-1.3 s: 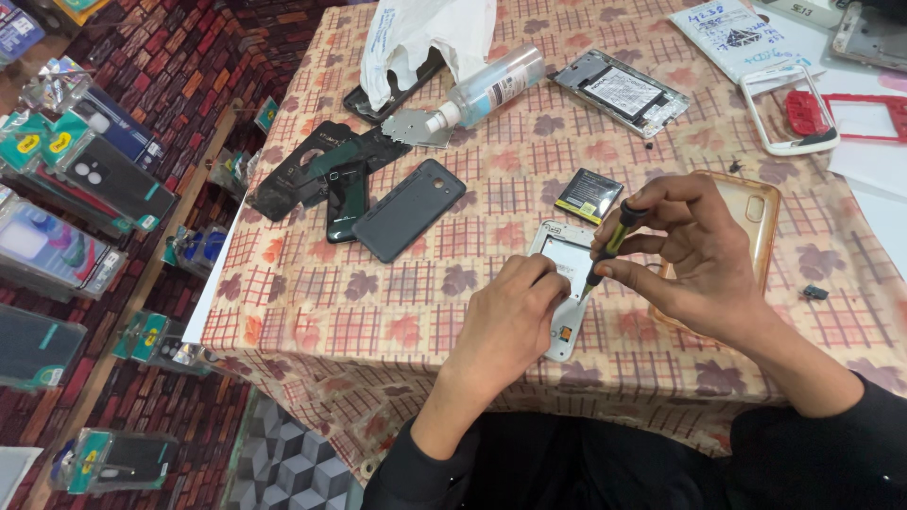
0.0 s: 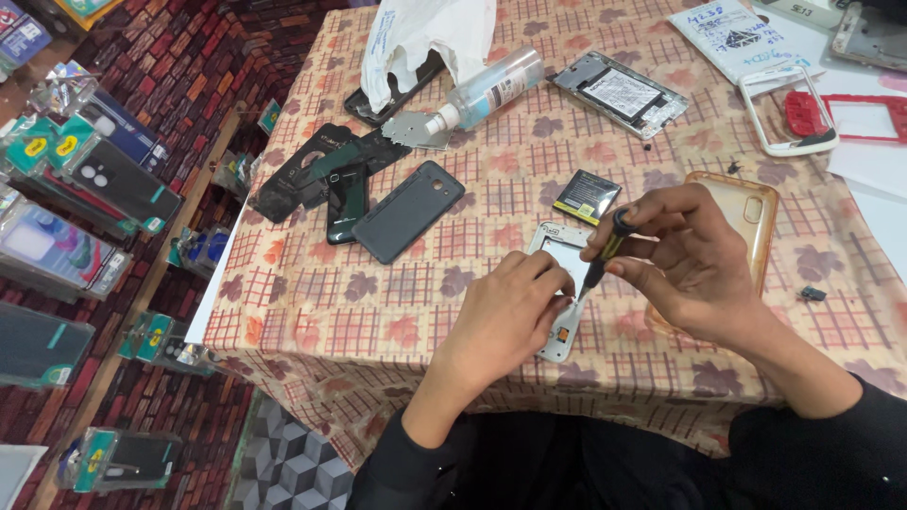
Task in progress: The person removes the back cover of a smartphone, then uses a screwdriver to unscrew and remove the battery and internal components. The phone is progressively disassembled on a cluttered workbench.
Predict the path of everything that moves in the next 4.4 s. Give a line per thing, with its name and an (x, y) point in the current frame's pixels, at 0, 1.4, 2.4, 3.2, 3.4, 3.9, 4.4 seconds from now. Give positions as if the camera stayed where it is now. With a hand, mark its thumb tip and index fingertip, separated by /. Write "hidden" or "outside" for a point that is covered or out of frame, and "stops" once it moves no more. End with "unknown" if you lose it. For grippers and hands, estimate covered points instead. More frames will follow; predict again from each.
black and green screwdriver: (605, 254) (623, 236) (721, 154) (601, 276) (599, 273) (598, 275) (594, 284)
left hand: (560, 305)/(560, 292) (575, 304)/(572, 286) (689, 301)/(711, 284) (550, 348)/(549, 288) stops
right hand: (614, 265)/(635, 220) (634, 243)/(666, 191) (719, 160)/(798, 114) (602, 291)/(625, 227) (603, 290)/(623, 227) (608, 290)/(630, 229) (610, 300)/(622, 249)

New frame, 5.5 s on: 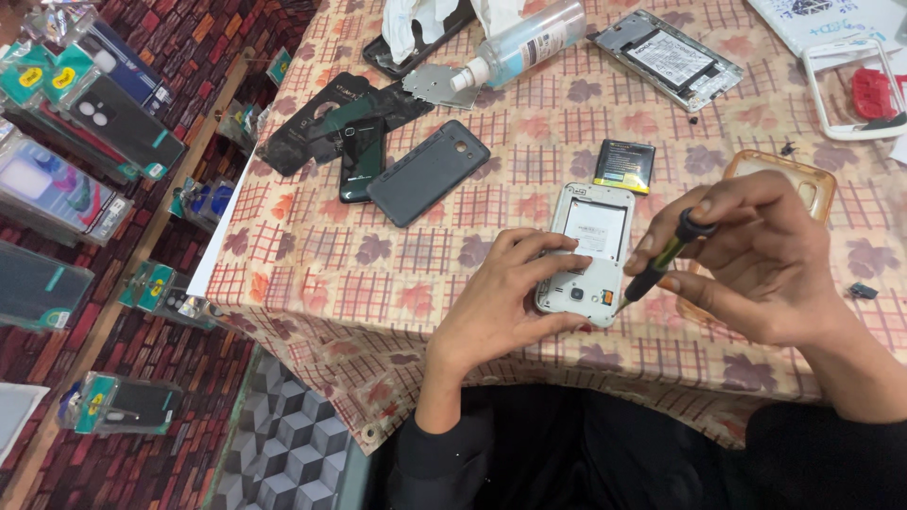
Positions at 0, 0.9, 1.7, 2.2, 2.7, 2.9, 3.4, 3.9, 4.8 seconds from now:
white smartphone without back cover: (587, 254) (589, 252) (591, 250) (571, 270) (544, 270) (556, 273) (558, 282) (560, 272) (575, 283)
black and green screwdriver: (658, 265) (718, 236) (832, 157) (671, 219) (669, 228) (721, 215) (709, 314) (637, 386) (653, 391)
left hand: (580, 327)/(579, 265) (631, 326)/(632, 313) (656, 300)/(653, 249) (547, 316)/(547, 232) (518, 286)/(523, 254) (531, 288)/(550, 274) (530, 302)/(534, 306) (508, 270)/(537, 212) (510, 281)/(529, 225)
right hand: (678, 275)/(700, 219) (735, 241)/(802, 172) (813, 182)/(868, 151) (670, 228)/(721, 145) (685, 200)/(690, 156) (734, 200)/(727, 147) (649, 284)/(658, 265) (591, 365)/(583, 311) (596, 364)/(606, 327)

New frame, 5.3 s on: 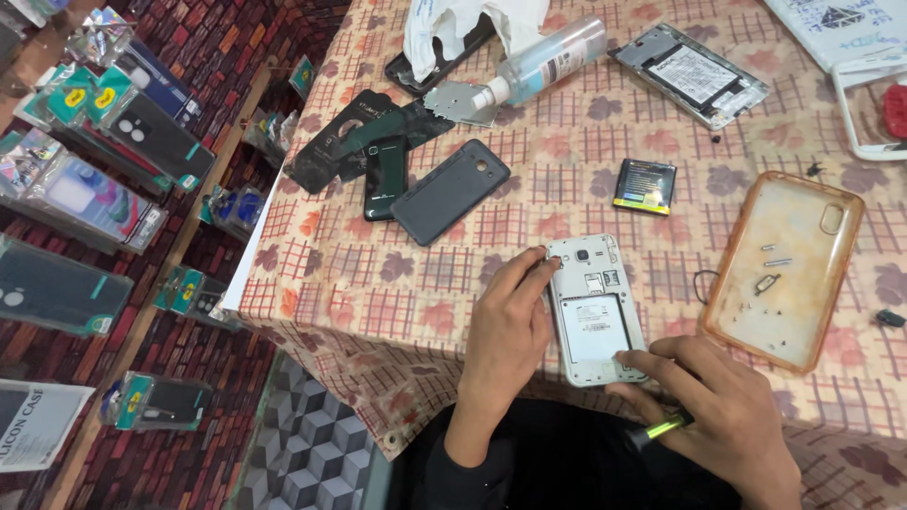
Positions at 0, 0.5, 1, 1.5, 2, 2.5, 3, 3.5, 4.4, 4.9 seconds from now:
white smartphone without back cover: (595, 310) (592, 310) (599, 307) (607, 304) (611, 301) (610, 304) (607, 306) (608, 305) (585, 285) (577, 293)
black and green screwdriver: (669, 425) (664, 426) (665, 427) (671, 424) (676, 424) (675, 428) (673, 427) (669, 429) (603, 441) (834, 278)
left hand: (535, 298)/(549, 261) (544, 295)/(551, 264) (556, 279)/(560, 262) (550, 285)/(562, 252) (548, 281)/(554, 240) (548, 289)/(565, 253) (552, 288)/(567, 253) (559, 279)/(565, 251) (615, 342)/(595, 255) (585, 332)/(592, 271)
right hand: (617, 390)/(630, 354) (616, 391)/(626, 356) (613, 389)/(629, 354) (620, 380)/(636, 350) (626, 378)/(640, 347) (624, 381)/(639, 349) (622, 381)/(637, 351) (620, 379)/(641, 348) (619, 415)/(588, 371) (834, 289)/(827, 257)

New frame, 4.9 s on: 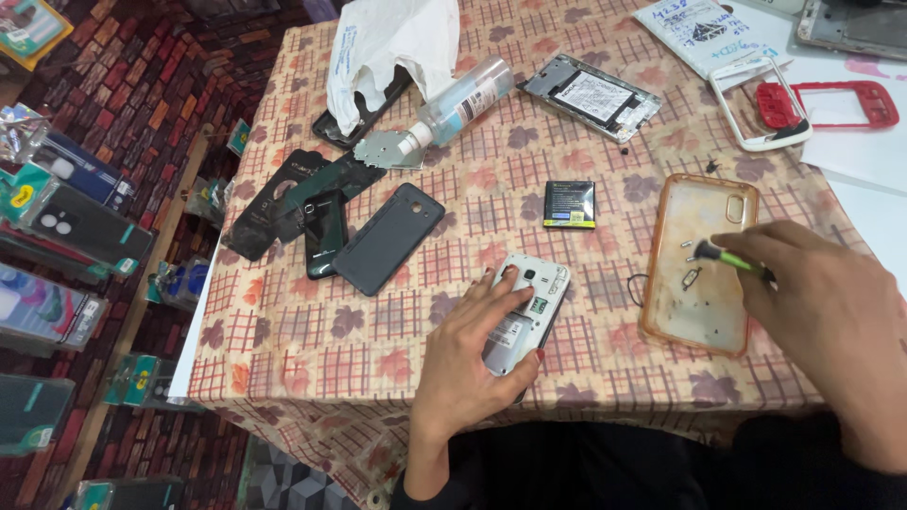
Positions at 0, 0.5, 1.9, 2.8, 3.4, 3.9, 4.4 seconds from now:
black and green screwdriver: (743, 264) (727, 254) (597, 346) (589, 346) (587, 348) (585, 352) (570, 356)
left hand: (530, 358)/(527, 295) (530, 362)/(528, 300) (524, 348)/(516, 313) stops
right hand: (745, 275)/(733, 246) (722, 262)/(717, 243) (583, 333)/(567, 304) (577, 335)/(561, 304) (581, 337)/(564, 308) (579, 348)/(563, 308) (566, 330)/(562, 309)

